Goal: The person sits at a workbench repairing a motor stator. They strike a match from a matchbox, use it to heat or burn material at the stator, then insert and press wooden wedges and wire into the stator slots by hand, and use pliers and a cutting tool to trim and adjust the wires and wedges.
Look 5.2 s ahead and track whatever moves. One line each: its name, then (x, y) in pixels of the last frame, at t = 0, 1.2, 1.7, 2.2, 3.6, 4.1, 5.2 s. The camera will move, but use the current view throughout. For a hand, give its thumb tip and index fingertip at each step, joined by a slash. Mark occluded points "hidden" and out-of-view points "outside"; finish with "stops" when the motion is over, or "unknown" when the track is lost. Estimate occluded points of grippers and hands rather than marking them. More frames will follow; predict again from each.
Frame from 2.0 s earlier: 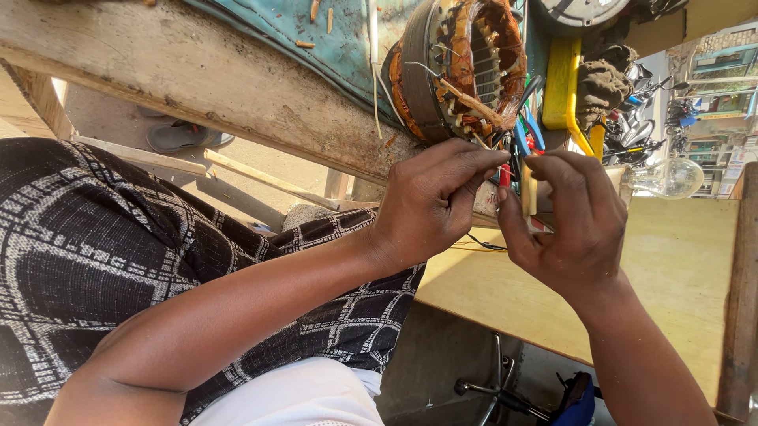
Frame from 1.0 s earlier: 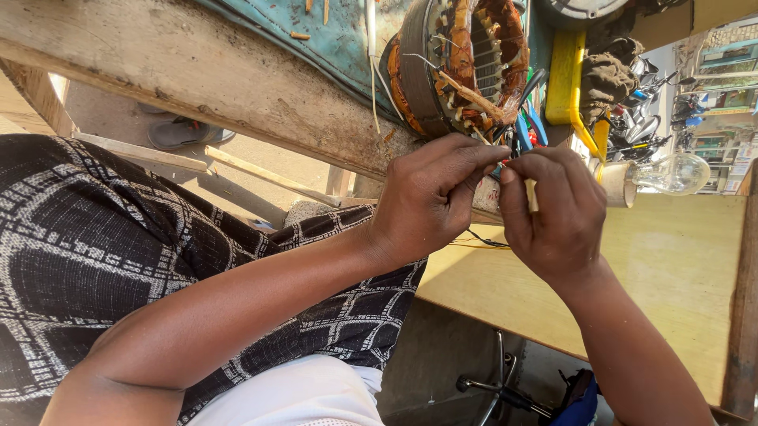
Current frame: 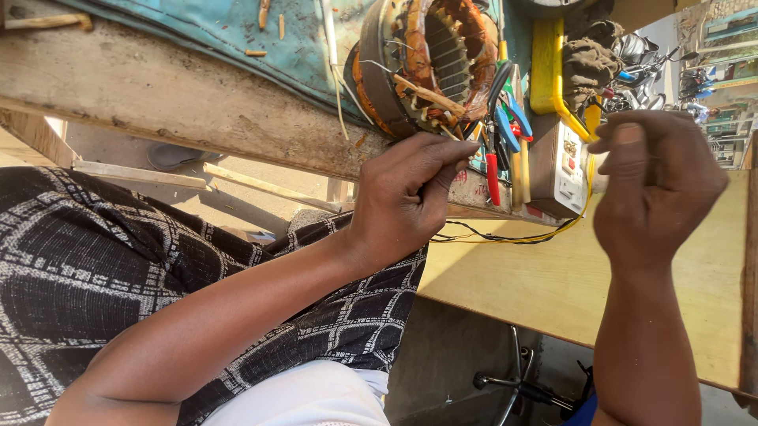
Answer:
yellow-handled pliers: (520, 168) (529, 228) (524, 229) (549, 200) (564, 207) (563, 185) (561, 196)
black cable with red and white leads: (495, 95) (474, 90) (477, 93) (485, 92) (493, 96) stops
left hand: (454, 163)/(472, 138) (433, 156)/(443, 135) (443, 158)/(451, 138) (451, 162)/(458, 140) (458, 159)/(470, 139) stops
right hand: (606, 133)/(602, 135) (545, 252)/(522, 251) (505, 287)/(506, 256) (573, 225)/(575, 229) (613, 255)/(585, 229) (631, 204)/(630, 222) (635, 226)/(623, 209)

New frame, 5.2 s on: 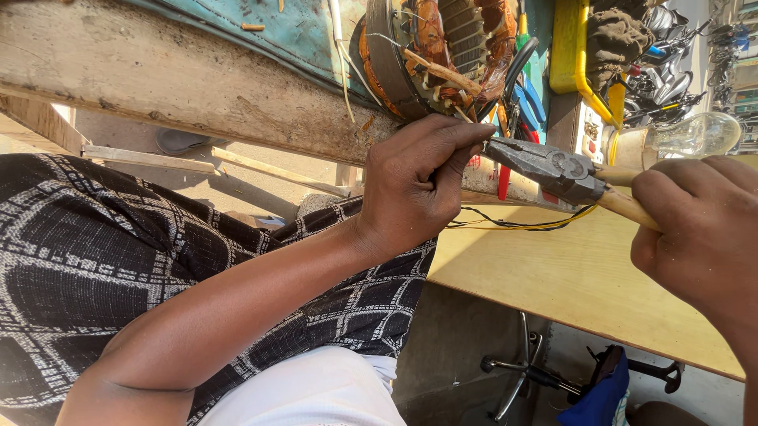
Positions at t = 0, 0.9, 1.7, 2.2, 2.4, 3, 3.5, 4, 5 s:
yellow-handled pliers: (580, 182) (541, 101) (540, 91) stops
red-handled wire cutters: (506, 174) (506, 174) (534, 143) (589, 165) (597, 179) (571, 196) (525, 204) (567, 179) (551, 172)
black cable with red and white leads: (513, 77) (497, 74) (500, 63) (502, 63) stops
left hand: (471, 143)/(488, 122) (444, 138)/(454, 110) (447, 154)/(446, 118) (450, 152)/(451, 119) (455, 149)/(459, 125) (453, 151)/(463, 132) (447, 148)/(464, 129) (450, 154)/(468, 130) (451, 154)/(473, 130)
right hand: (657, 212)/(645, 195) (526, 130)/(551, 132) (487, 179)/(525, 125) (528, 194)/(538, 144) (526, 211)/(534, 157) (518, 221)/(524, 171) (448, 220)/(478, 172) (462, 195)/(498, 148) (470, 187)/(495, 152)

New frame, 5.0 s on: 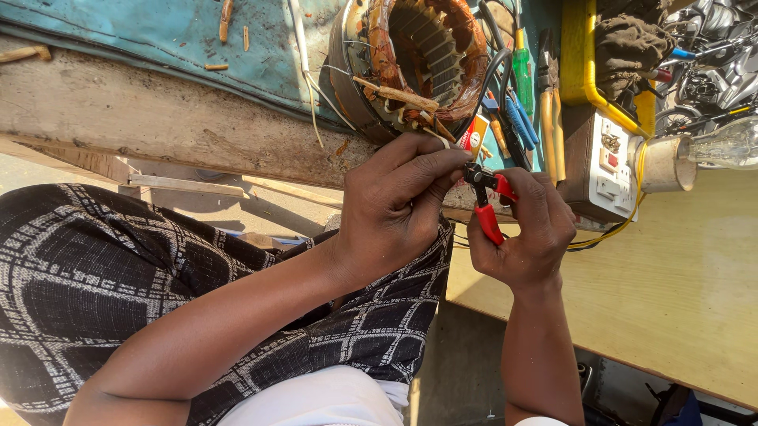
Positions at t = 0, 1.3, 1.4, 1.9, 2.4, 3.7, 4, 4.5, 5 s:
red-handled wire cutters: (487, 193) (475, 201) (477, 199) (483, 199) (504, 198) (358, 250) (366, 260) (514, 87) (528, 84)
left hand: (451, 173)/(468, 149) (441, 169)/(456, 150) (441, 168)/(456, 149) (451, 179)/(460, 135) (438, 192)/(413, 143) (280, 236)/(288, 214) (283, 248)/(288, 221) (313, 259)/(317, 233) (408, 173)/(405, 149)
right hand: (482, 206)/(504, 170) (464, 218)/(473, 176) (464, 226)/(481, 170) (470, 226)/(491, 163) (484, 222)/(514, 168) (343, 257)/(334, 242) (348, 269)/(347, 243) (489, 98)/(530, 75) (489, 163)/(484, 144)

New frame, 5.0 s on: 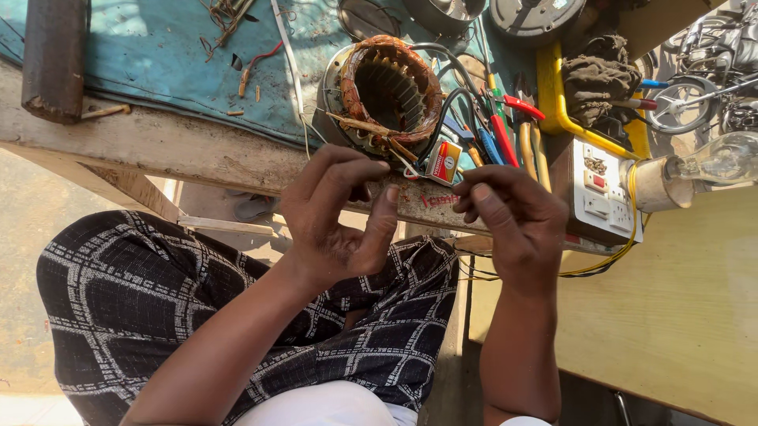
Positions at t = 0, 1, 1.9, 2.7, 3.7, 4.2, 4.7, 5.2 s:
left hand: (399, 194)/(393, 174) (436, 203)/(432, 180) (434, 209)/(437, 183) (434, 213)/(438, 185) (438, 208)/(440, 189) (427, 233)/(454, 184) (415, 230)/(431, 196) (412, 208)/(416, 178)
right hand: (480, 188)/(474, 172) (479, 191)/(466, 195) (465, 196)/(464, 201) (467, 205)/(467, 201) (458, 211)/(463, 195) (443, 213)/(454, 197) (432, 218)/(444, 203) (433, 213)/(465, 204)

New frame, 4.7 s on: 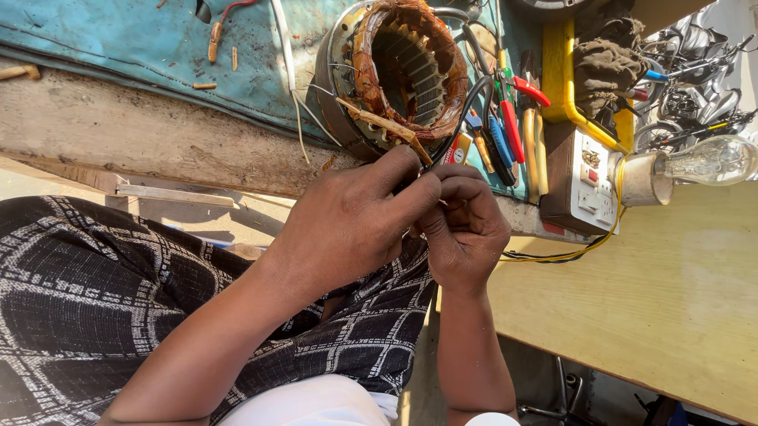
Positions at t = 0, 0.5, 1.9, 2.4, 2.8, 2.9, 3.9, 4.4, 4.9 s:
small yellow insulating sleeve: (484, 154) (484, 154) (484, 154) (484, 154) (494, 188) (475, 241) (458, 275) (456, 232) (441, 207)
left hand: (406, 221)/(428, 188) (405, 199)/(415, 168) (397, 300)/(418, 291) (350, 299)/(380, 277) (429, 250)/(436, 228) (423, 257)/(431, 228) (431, 268)/(434, 238) (387, 202)/(399, 204) (397, 182)/(397, 180)
right hand: (422, 206)/(435, 190) (422, 201)/(457, 193) (462, 210)/(470, 202) (448, 158)/(450, 152) (458, 199)/(457, 202) (442, 245)/(439, 243) (417, 262)/(426, 248) (435, 233)/(462, 209) (432, 203)/(433, 182)

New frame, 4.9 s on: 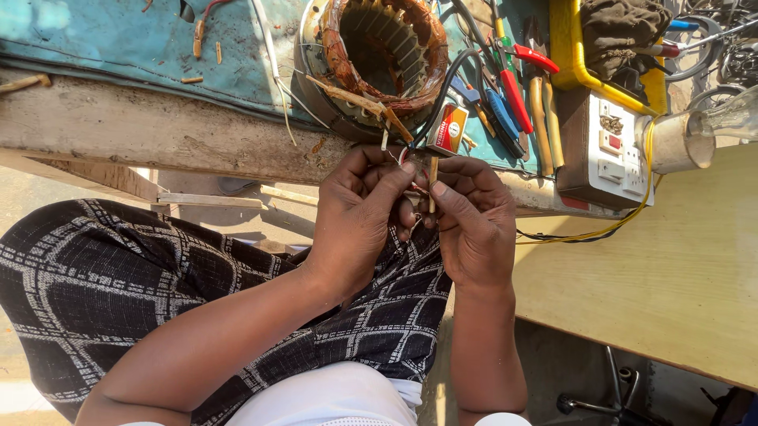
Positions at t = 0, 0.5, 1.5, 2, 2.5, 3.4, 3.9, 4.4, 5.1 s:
red-handled wire cutters: (515, 69) (515, 69) (515, 69) (515, 69) (515, 69) (515, 69) (634, 184) (473, 282) (471, 294)
small yellow insulating sleeve: (434, 181) (412, 175) (413, 180) (444, 233) (429, 244) (432, 229) (434, 229) (456, 253) (461, 278)
left hand: (403, 166)/(406, 165) (402, 174)/(419, 172) (393, 175)/(411, 169) (427, 239)/(429, 230) (412, 247)/(412, 245) (410, 246)/(417, 236) (410, 240)/(420, 236) (426, 247)/(433, 243) (432, 267)/(434, 258)
right hand: (443, 186)/(443, 164) (427, 190)/(426, 169) (428, 193)/(426, 172) (438, 251)/(443, 232) (415, 256)/(418, 247) (496, 118)/(523, 41) (594, 236)/(575, 169) (453, 294)/(465, 245) (459, 303)/(465, 250)

